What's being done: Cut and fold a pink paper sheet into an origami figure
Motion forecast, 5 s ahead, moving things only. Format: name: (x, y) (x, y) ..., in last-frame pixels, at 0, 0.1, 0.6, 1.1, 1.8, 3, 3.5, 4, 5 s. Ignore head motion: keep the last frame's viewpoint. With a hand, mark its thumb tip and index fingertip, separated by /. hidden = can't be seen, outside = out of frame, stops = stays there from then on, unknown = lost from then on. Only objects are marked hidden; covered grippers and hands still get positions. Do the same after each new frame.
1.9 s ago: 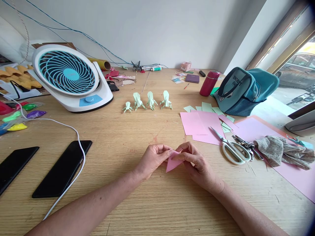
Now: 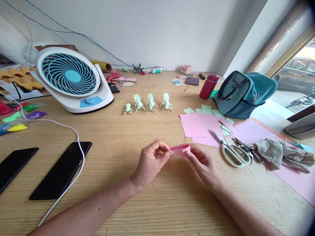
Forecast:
folded pink paper triangle: (181, 150) (181, 151) (181, 153) (182, 152) (182, 153) (181, 154) (182, 154) (182, 154) (186, 159)
left hand: (173, 152)/(169, 153) (172, 152)/(169, 154) (172, 152)/(170, 154) (174, 152)/(173, 151) (173, 153)/(176, 152) (175, 153)/(175, 154) (174, 153)/(175, 154) (173, 152)/(175, 153) (177, 160)/(179, 163)
right hand: (186, 152)/(179, 150) (187, 151)/(179, 148) (186, 152)/(181, 148) (189, 152)/(185, 150) (188, 153)/(186, 150) (189, 153)/(187, 149) (189, 153)/(187, 151) (189, 153)/(187, 150) (181, 160)/(181, 162)

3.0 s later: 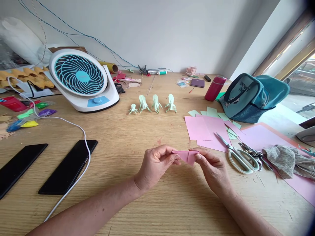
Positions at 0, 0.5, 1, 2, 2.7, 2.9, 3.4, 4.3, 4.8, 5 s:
folded pink paper triangle: (187, 157) (187, 156) (187, 157) (191, 162) (192, 162) (191, 163) (189, 162) (185, 158) (184, 157) (183, 156)
left hand: (181, 156)/(180, 157) (180, 156)/(180, 157) (178, 155)/(180, 156) (182, 163)/(184, 166) (182, 163)/(183, 164) (182, 163)/(183, 165) (180, 157)/(179, 162) (179, 153)/(181, 153) (177, 150)/(179, 153) (177, 147)/(178, 149)
right hand: (194, 156)/(193, 152) (194, 156)/(192, 153) (194, 156)/(192, 153) (186, 163)/(186, 165) (186, 163)/(188, 167) (186, 163)/(188, 168) (188, 165)/(185, 162) (190, 160)/(186, 162) stops

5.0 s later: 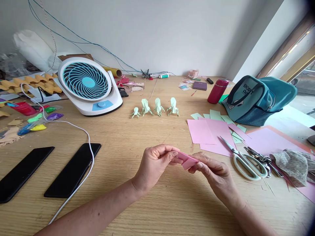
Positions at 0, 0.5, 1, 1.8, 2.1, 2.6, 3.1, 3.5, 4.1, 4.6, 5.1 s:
folded pink paper triangle: (186, 161) (186, 160) (186, 160) (190, 167) (193, 169) (195, 169) (194, 168) (192, 166) (190, 166) (188, 166) (187, 168)
left hand: (179, 152)/(181, 153) (178, 152)/(182, 153) (179, 154)/(182, 154) (185, 164)/(191, 165) (184, 166)/(192, 167) (183, 165)/(185, 171) (183, 165)/(184, 171) (182, 163)/(183, 170) (181, 165)/(184, 169) (181, 164)/(184, 168) (184, 168)/(187, 170)
right hand: (195, 165)/(188, 165) (194, 163)/(189, 163) (195, 164)/(189, 161) (190, 166)/(191, 169) (189, 167)/(191, 172) (189, 168)/(189, 172) (190, 167)/(189, 171) (190, 165)/(191, 170) (191, 167)/(190, 169) (191, 168)/(188, 167) (191, 170)/(188, 171)

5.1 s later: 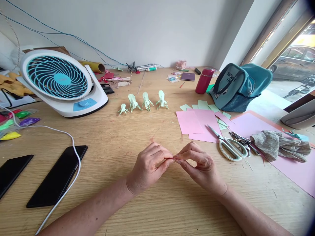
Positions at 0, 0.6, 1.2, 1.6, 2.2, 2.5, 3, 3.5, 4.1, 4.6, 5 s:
folded pink paper triangle: (174, 159) (173, 161) (169, 146) (170, 146) (169, 151) (171, 150) (173, 147) (172, 149) (171, 150) stops
left hand: (171, 159)/(174, 161) (171, 158)/(173, 165) (166, 145)/(162, 150) (171, 152)/(168, 153) (174, 154)/(169, 158) (175, 157)/(172, 160) (172, 153)/(174, 154) (173, 156)/(173, 156) stops
right hand: (178, 160)/(175, 162) (178, 161)/(175, 163) (183, 153)/(179, 140) (172, 159)/(173, 161) (178, 156)/(178, 161) (176, 156)/(179, 162) (178, 154)/(182, 161) (177, 155)/(181, 163) (176, 157)/(182, 164) stops

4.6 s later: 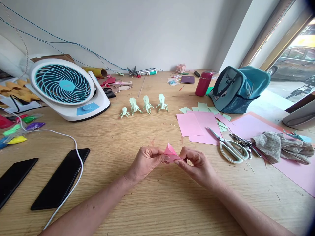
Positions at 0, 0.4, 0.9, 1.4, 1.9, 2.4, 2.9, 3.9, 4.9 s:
folded pink paper triangle: (171, 153) (170, 154) (172, 155) (172, 155) (173, 158) (173, 159) (172, 160) (172, 164) (171, 167)
right hand: (176, 160)/(182, 167) (175, 160)/(180, 167) (174, 159)/(177, 165) (175, 160)/(178, 166) (174, 161)/(179, 167) (174, 162)/(178, 167) (173, 162)/(178, 167) (171, 164)/(177, 169) (171, 165)/(176, 171)

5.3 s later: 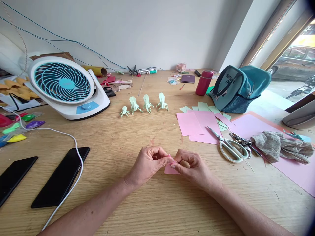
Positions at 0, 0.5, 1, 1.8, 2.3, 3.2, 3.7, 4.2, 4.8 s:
folded pink paper triangle: (170, 167) (170, 169) (171, 171) (171, 171) (171, 169) (178, 162) (180, 167) (181, 174) (176, 163)
left hand: (176, 160)/(169, 162) (176, 161)/(170, 164) (176, 163)/(170, 167) (175, 164)/(166, 166) (173, 159)/(167, 167) (174, 161)/(167, 169) (174, 165)/(166, 170) (174, 171)/(167, 174) (172, 158)/(166, 163)
right hand: (170, 164)/(174, 169) (168, 165)/(174, 171) (169, 166)/(177, 174) (170, 167)/(178, 175) (169, 168)/(176, 175) (173, 161)/(178, 164) (173, 164)/(178, 167) (185, 145)/(188, 152) (176, 153)/(183, 161)

